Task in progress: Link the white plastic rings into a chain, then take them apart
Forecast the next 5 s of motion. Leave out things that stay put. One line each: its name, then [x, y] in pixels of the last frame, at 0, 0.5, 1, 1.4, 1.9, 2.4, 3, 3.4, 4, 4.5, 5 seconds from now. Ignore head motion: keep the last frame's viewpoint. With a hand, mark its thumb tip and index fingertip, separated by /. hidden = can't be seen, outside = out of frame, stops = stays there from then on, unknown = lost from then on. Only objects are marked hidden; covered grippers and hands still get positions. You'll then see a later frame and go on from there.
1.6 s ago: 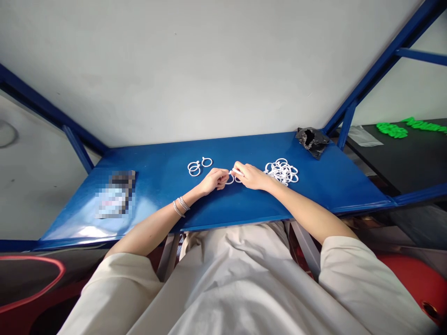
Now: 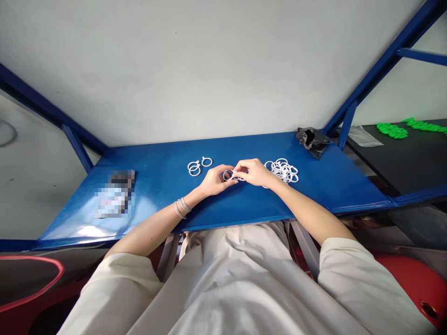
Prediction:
white plastic ring: [228, 175] [228, 176] [211, 163] stops
white plastic ring: hidden hidden [242, 176] [237, 173] [233, 176] [232, 171] [231, 172] [233, 176] [232, 182] [234, 172] [231, 172]
left hand: [239, 181]/[234, 171] [239, 185]/[235, 173] [217, 166]/[212, 160] [228, 169]/[226, 160] [236, 177]/[230, 175] [234, 171]/[231, 174] [236, 175]/[230, 173] [238, 179]/[230, 184] [238, 191]/[223, 192] [237, 180]/[233, 173] [232, 167]/[227, 169]
right hand: [233, 174]/[234, 175] [233, 175]/[234, 178] [239, 174]/[237, 173] [237, 170]/[236, 173] [233, 173]/[235, 178] [233, 171]/[234, 175] [231, 176]/[232, 179] [228, 183]/[239, 182] [226, 192]/[246, 184] [228, 183]/[244, 176] [234, 182]/[234, 174]

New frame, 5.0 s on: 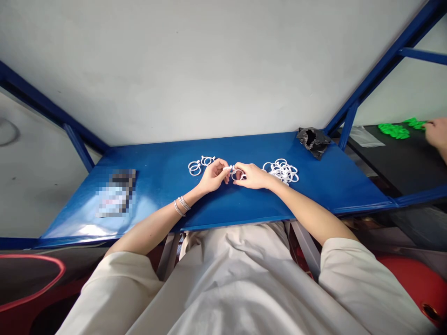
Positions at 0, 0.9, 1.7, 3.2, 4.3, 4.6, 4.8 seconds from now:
white plastic ring: [231, 171] [230, 172] [230, 177] [205, 161] hidden hidden hidden
left hand: [232, 167]/[227, 169] [233, 171]/[229, 177] [241, 185]/[236, 174] [215, 161]/[204, 161] [233, 177]/[224, 180] [233, 182]/[224, 184] [230, 184]/[223, 185]
right hand: [234, 182]/[234, 174] [240, 175]/[236, 167] [232, 175]/[236, 176] [254, 183]/[251, 168] [230, 185]/[238, 180] [240, 179]/[248, 180] [244, 177]/[251, 177]

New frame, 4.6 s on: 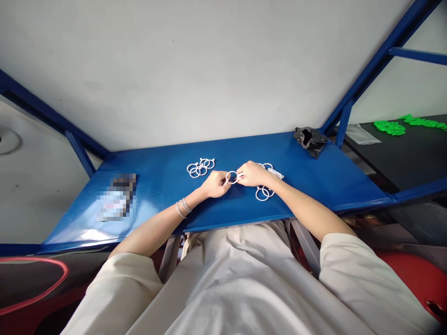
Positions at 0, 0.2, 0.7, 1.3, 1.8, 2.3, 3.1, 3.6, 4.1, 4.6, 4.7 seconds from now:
white plastic ring: [224, 182] [222, 184] [218, 189] [222, 183] [226, 181] [222, 185] [218, 185] [215, 186] [219, 185] stops
left hand: [231, 183]/[223, 185] [229, 185]/[222, 185] [229, 183]/[219, 181] [234, 183]/[228, 184] [230, 169]/[226, 179] [231, 167]/[222, 178] [238, 176]/[230, 182] [232, 174]/[221, 181] [229, 170]/[224, 179] [230, 170]/[229, 176] [229, 169]/[229, 174]
right hand: [239, 180]/[247, 180] [242, 177]/[249, 177] [241, 174]/[249, 177] [236, 182]/[245, 181] [237, 178]/[245, 178] [238, 180]/[245, 183] [230, 188]/[245, 187] [243, 177]/[254, 178] [241, 175]/[244, 175] [238, 180]/[236, 172] [237, 180]/[235, 171]

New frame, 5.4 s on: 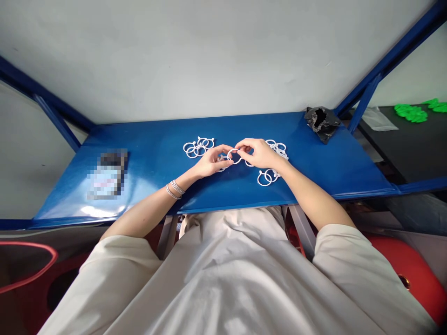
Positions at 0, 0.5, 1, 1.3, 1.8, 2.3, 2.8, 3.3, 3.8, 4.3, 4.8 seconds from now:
white plastic ring: [222, 164] [232, 151] [237, 159] [232, 164] [218, 158] [219, 154] [205, 137] [205, 142] [203, 143] [218, 148] [228, 161]
white plastic ring: [235, 156] [242, 141] [236, 149] [233, 152] [230, 159] [233, 158] [234, 153] [234, 153] [236, 156] [238, 158] [239, 163]
left hand: [235, 162]/[235, 154] [233, 160]/[229, 144] [236, 162]/[232, 148] [233, 154]/[231, 153] [227, 146]/[227, 150] [222, 150]/[226, 145] [208, 141]/[204, 133] [209, 147]/[203, 137] [205, 148]/[203, 140] [221, 139]/[216, 144] [238, 159]/[230, 160]
right hand: [236, 153]/[235, 152] [243, 139]/[247, 140] [237, 148]/[238, 149] [232, 161]/[231, 150] [223, 166]/[228, 165] [228, 154]/[233, 163] [227, 152]/[238, 159] [228, 152]/[239, 159] [232, 157]/[238, 161] [230, 162]/[231, 153] [229, 169]/[224, 159]

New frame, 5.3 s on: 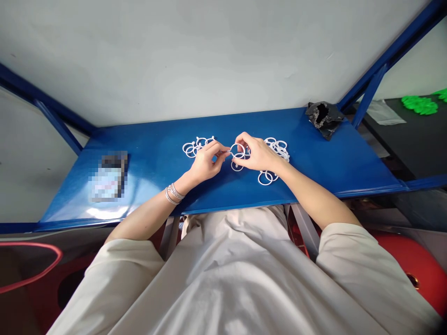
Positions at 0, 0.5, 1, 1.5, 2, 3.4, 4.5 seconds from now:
white plastic ring: [237, 151] [236, 161] [233, 148] [201, 141] hidden hidden hidden
white plastic ring: [237, 165] [237, 165] [237, 165] [239, 165] [236, 161] [230, 167] [230, 157]
left hand: [228, 152]/[229, 152] [236, 163]/[231, 164] [226, 150]/[222, 153] [205, 139]/[199, 137] [234, 162]/[233, 158] [234, 159]/[222, 171] [230, 151]/[226, 163]
right hand: [234, 159]/[235, 147] [232, 161]/[241, 164] [230, 155]/[231, 146] [236, 164]/[240, 164] [234, 157]/[233, 156] [226, 168]/[233, 167] [227, 161]/[227, 149]

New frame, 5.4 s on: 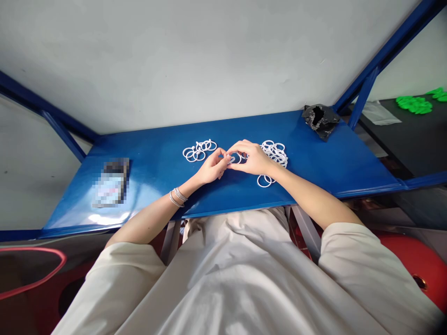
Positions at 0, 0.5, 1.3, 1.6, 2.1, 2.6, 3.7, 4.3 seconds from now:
white plastic ring: [230, 159] [229, 157] [228, 158] [228, 158] [229, 164] [228, 163] [204, 146] hidden
white plastic ring: [238, 156] [241, 147] [242, 147] [241, 149] [241, 150] [241, 150] [243, 151] [236, 164]
left hand: [232, 155]/[226, 159] [231, 157]/[234, 155] [234, 162]/[236, 163] [237, 165]/[235, 165] [238, 165]/[238, 164] [237, 167]/[235, 169] [210, 149]/[210, 145] [231, 164]/[235, 165]
right hand: [228, 164]/[227, 157] [231, 150]/[233, 144] [232, 149]/[235, 148] [232, 151]/[235, 149] [232, 152]/[235, 150] [232, 151]/[235, 150] [239, 132]/[234, 146] [229, 154]/[227, 156]

